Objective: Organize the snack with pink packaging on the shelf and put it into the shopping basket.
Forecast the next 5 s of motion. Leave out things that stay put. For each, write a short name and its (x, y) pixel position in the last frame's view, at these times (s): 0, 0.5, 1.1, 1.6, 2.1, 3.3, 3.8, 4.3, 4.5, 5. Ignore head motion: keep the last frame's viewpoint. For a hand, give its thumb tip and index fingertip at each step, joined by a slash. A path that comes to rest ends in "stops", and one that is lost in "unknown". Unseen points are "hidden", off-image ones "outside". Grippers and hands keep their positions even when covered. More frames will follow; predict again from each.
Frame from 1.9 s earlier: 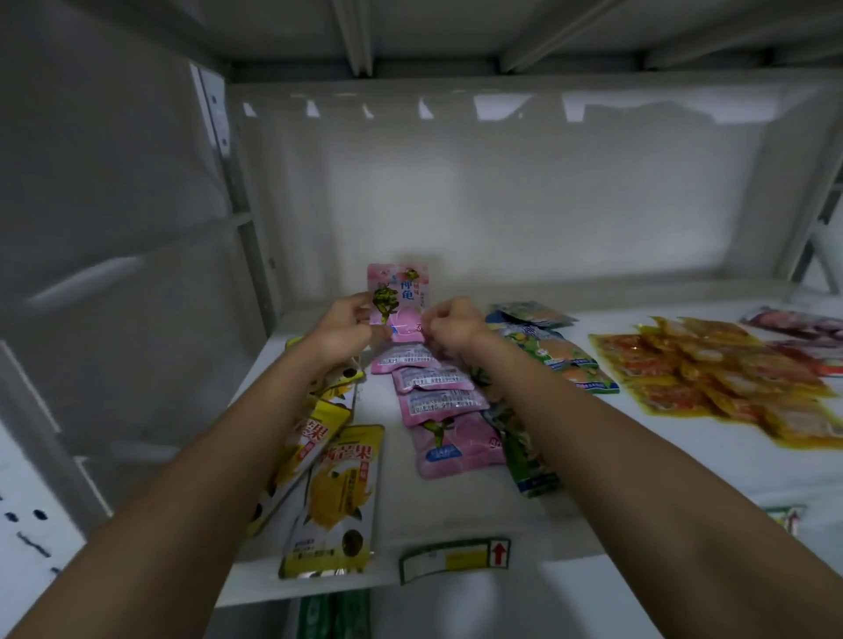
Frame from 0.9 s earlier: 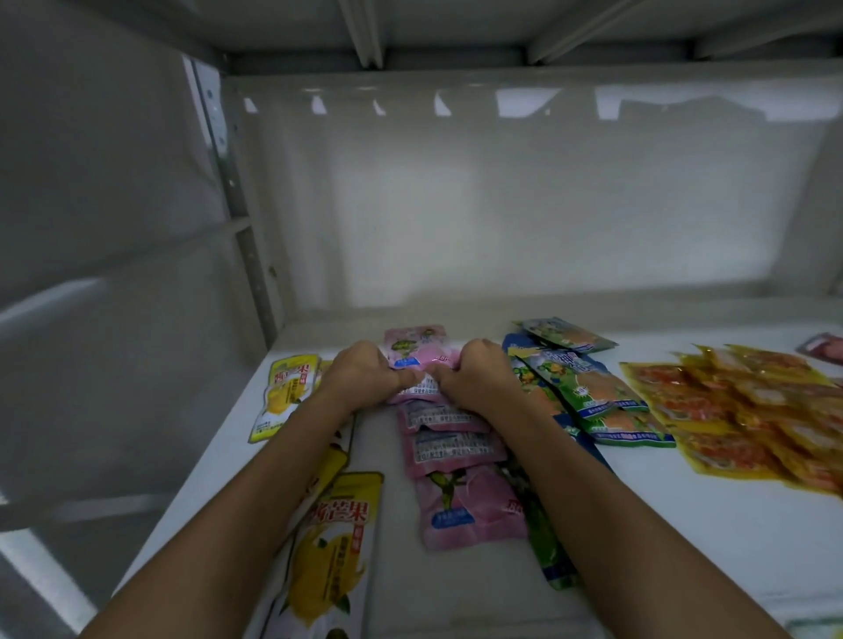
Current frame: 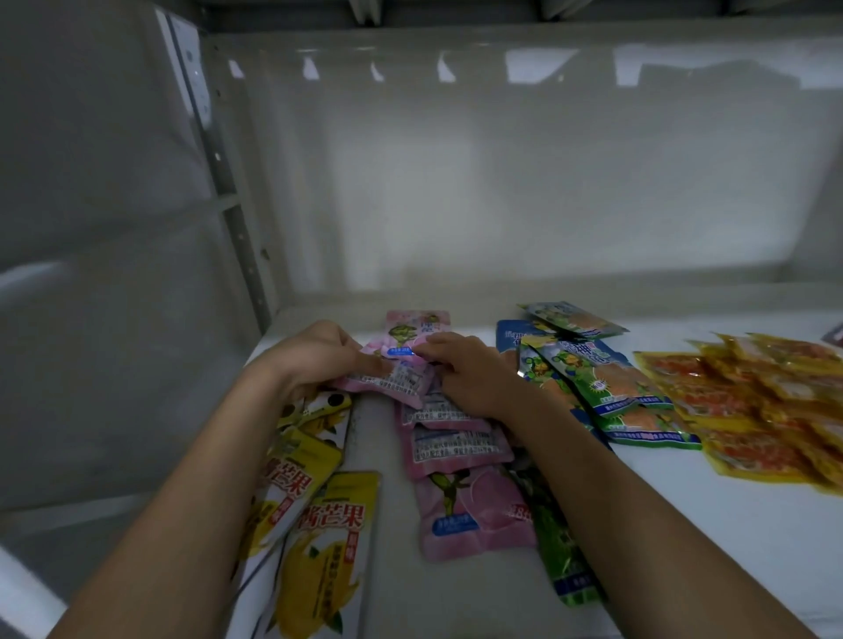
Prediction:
pink snack pouch: (393, 373) (356, 357) (405, 300) (405, 312) (405, 316) (431, 288) (423, 292) (418, 295) (406, 291) (400, 304)
left hand: (402, 374)/(363, 367) (348, 359)/(344, 352) (399, 333)/(407, 329) (402, 342)/(409, 337) (394, 313)/(407, 323) (416, 318)/(425, 338) (412, 318)/(427, 315) (413, 309)/(427, 314) (406, 311)/(419, 309) (396, 320)/(406, 325)
right hand: (446, 371)/(421, 359) (418, 349)/(437, 375) (425, 308)/(439, 337) (410, 314)/(410, 334) (408, 325)/(404, 340) (443, 308)/(430, 324) (440, 305)/(444, 345) (432, 313)/(450, 357) (443, 290)/(427, 345) (423, 316)/(444, 356)

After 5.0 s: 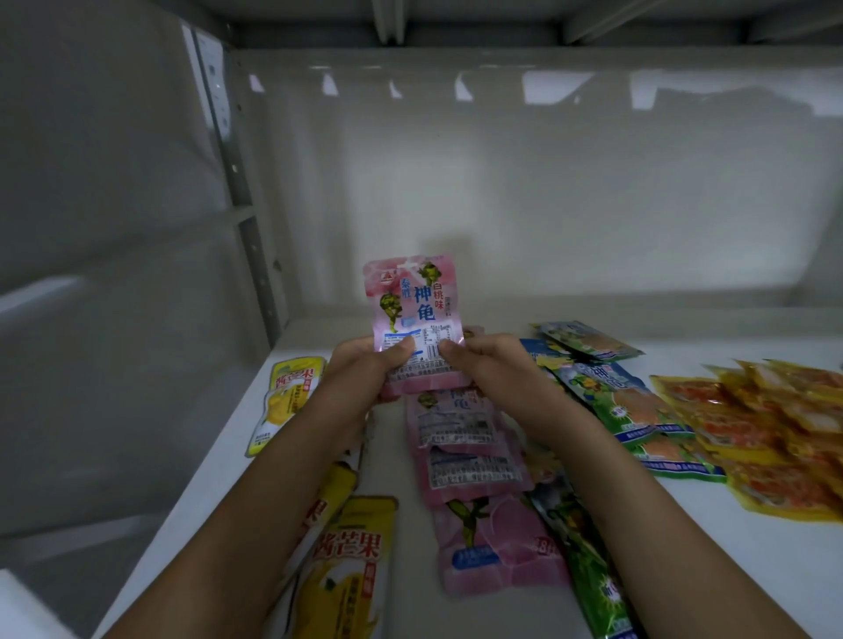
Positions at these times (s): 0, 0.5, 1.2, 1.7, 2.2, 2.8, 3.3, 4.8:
pink snack pouch: (418, 324) (422, 320) (428, 326) (435, 325) (440, 333) (435, 334) (457, 316) (440, 320)
left hand: (412, 339)/(422, 345) (418, 327)/(430, 340) (422, 338)/(434, 341) (426, 333)/(439, 370) (433, 343)/(442, 370) (434, 361)/(442, 374) (442, 336)/(409, 308) (436, 350)/(439, 330)
right hand: (441, 336)/(460, 376) (429, 326)/(425, 350) (440, 335)/(427, 337) (447, 317)/(432, 335) (457, 305)/(442, 336) (440, 321)/(431, 327) (454, 326)/(443, 326) (450, 334)/(445, 348)

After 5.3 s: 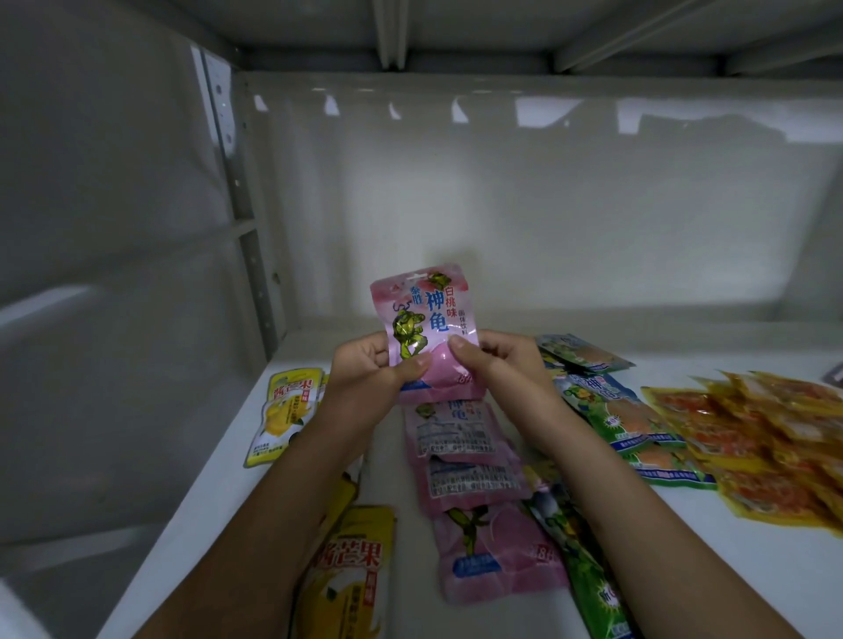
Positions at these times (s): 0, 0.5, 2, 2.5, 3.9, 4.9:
pink snack pouch: (428, 333) (423, 336) (431, 374) (468, 363) (435, 327) (438, 340)
left hand: (427, 360)/(430, 347) (416, 345)/(420, 337) (412, 320)/(425, 338) (457, 371)/(452, 383) (418, 361)/(424, 374) (426, 389)/(412, 384)
right hand: (456, 339)/(449, 363) (448, 345)/(435, 358) (446, 328)/(463, 372) (476, 307)/(468, 325) (437, 338)/(443, 373) (463, 379)/(452, 368)

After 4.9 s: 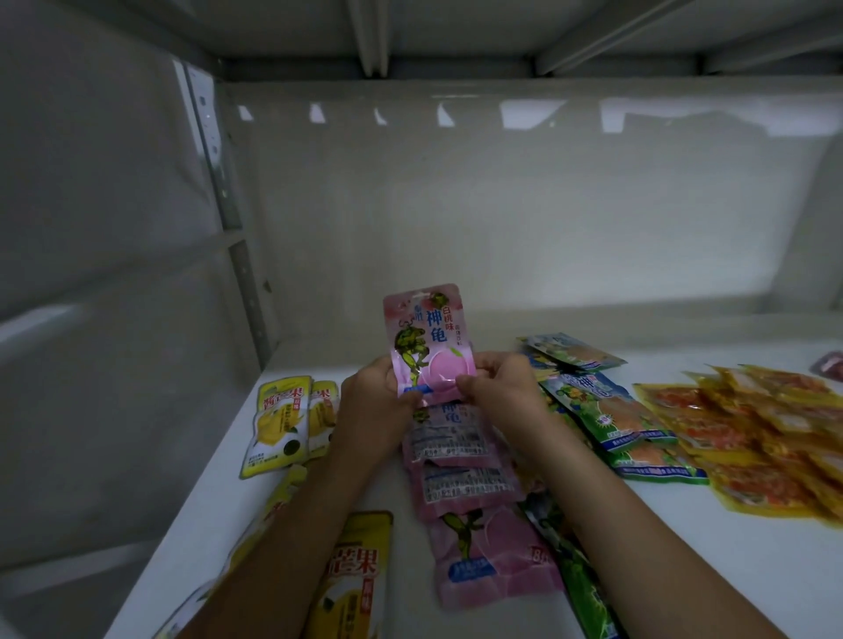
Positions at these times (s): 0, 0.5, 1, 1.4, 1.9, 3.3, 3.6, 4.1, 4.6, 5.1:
pink snack pouch: (429, 345) (430, 378) (432, 410) stops
pink snack pouch: (447, 436) (447, 436) (447, 436) (446, 422) (453, 431) (420, 324) (420, 336) (404, 334) (405, 323) (405, 336)
left hand: (419, 394)/(405, 390) (408, 391)/(387, 406) (436, 421)/(397, 442) (441, 414)/(412, 441) (454, 439)/(431, 445) (413, 348)/(401, 349) (425, 373)/(428, 359) (414, 369)/(413, 358) (406, 352)/(413, 341) (394, 330)/(405, 334)
right hand: (456, 382)/(445, 372) (461, 386)/(489, 401) (463, 398)/(504, 407) (456, 406)/(497, 409) (478, 427)/(515, 436) (443, 355)/(434, 351) (436, 360)/(444, 374) (426, 352)/(420, 362) (422, 348)/(414, 365) (415, 378)/(407, 374)

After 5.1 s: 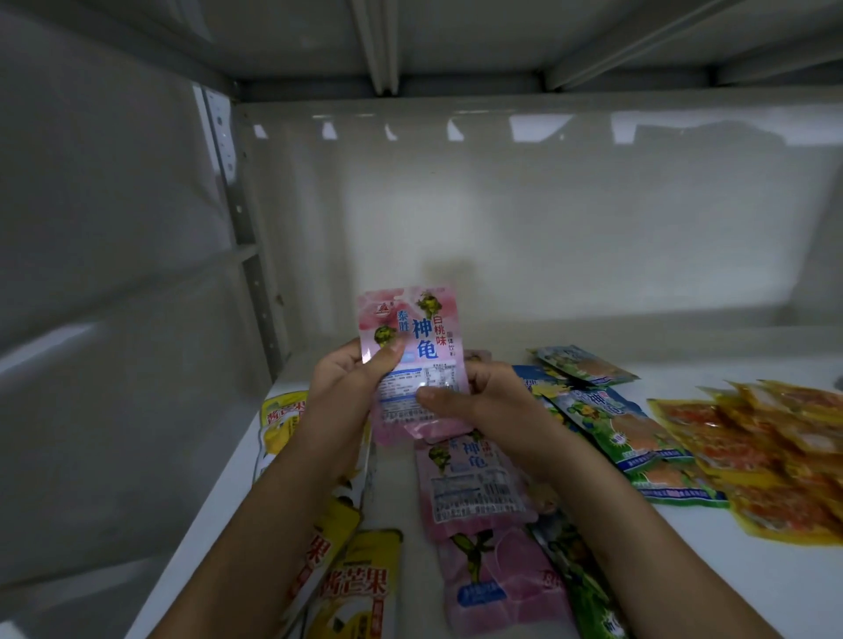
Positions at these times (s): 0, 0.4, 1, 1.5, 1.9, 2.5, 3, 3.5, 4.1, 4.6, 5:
pink snack pouch: (415, 364) (446, 334) (447, 336) (438, 339) (447, 336) (444, 335) (455, 347) (441, 342) (429, 348) (423, 349) (432, 352)
left hand: (404, 346)/(415, 350) (428, 370)/(434, 377) (428, 378)/(436, 378) (421, 376)/(432, 376) (425, 365)/(439, 364) (436, 370)/(441, 354) (445, 391)/(449, 370) (442, 389)/(443, 370) (444, 362)/(459, 366) (431, 377)/(440, 368) (440, 374)/(442, 372)
right hand: (425, 394)/(417, 391) (452, 359)/(439, 357) (451, 356)/(461, 383) (440, 368)/(433, 368) (441, 377)/(445, 391) (448, 362)/(440, 361) (457, 353)/(449, 357) (450, 362)/(439, 355) (466, 345)/(438, 363) (449, 374)/(445, 375) (456, 366)/(453, 382)

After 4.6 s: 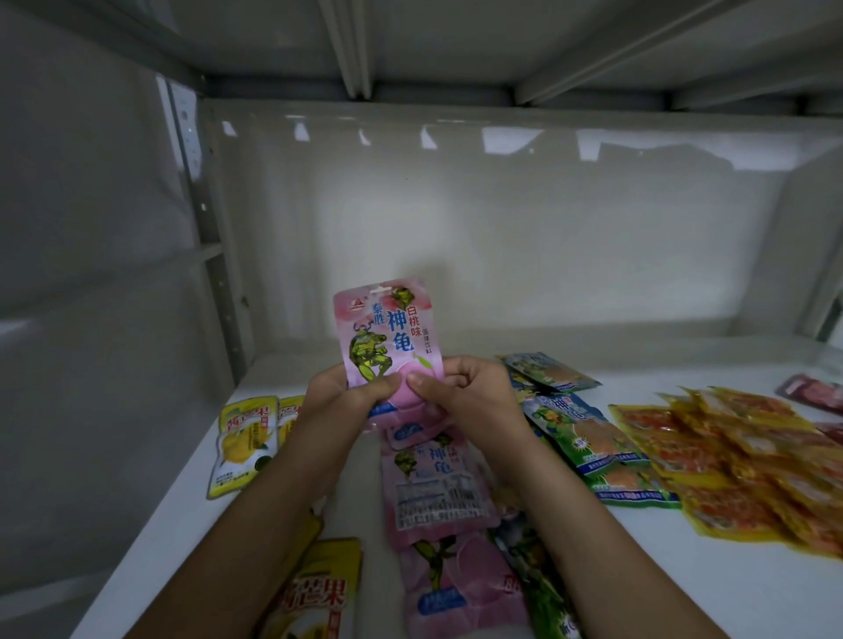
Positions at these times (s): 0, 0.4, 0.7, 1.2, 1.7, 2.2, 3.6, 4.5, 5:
pink snack pouch: (390, 353) (391, 345) (391, 353) (398, 356) (398, 398) (385, 418) stops
pink snack pouch: (436, 489) (436, 489) (436, 489) (436, 489) (436, 489) (435, 491) (423, 384) (406, 360) (411, 330)
left hand: (397, 381)/(406, 372) (407, 378)/(408, 376) (397, 392)/(406, 390) (405, 401)/(381, 415) (391, 414)/(364, 424) (407, 471)/(373, 456) (412, 387)/(421, 389) (394, 397)/(400, 384) (403, 373)/(410, 368)
right hand: (415, 378)/(411, 379) (422, 370)/(420, 386) (420, 357)/(429, 385) (430, 376)/(448, 399) (445, 430)/(481, 425) (443, 432)/(478, 434) (443, 340)/(473, 371) (409, 387)/(406, 375) (423, 360)/(418, 348)

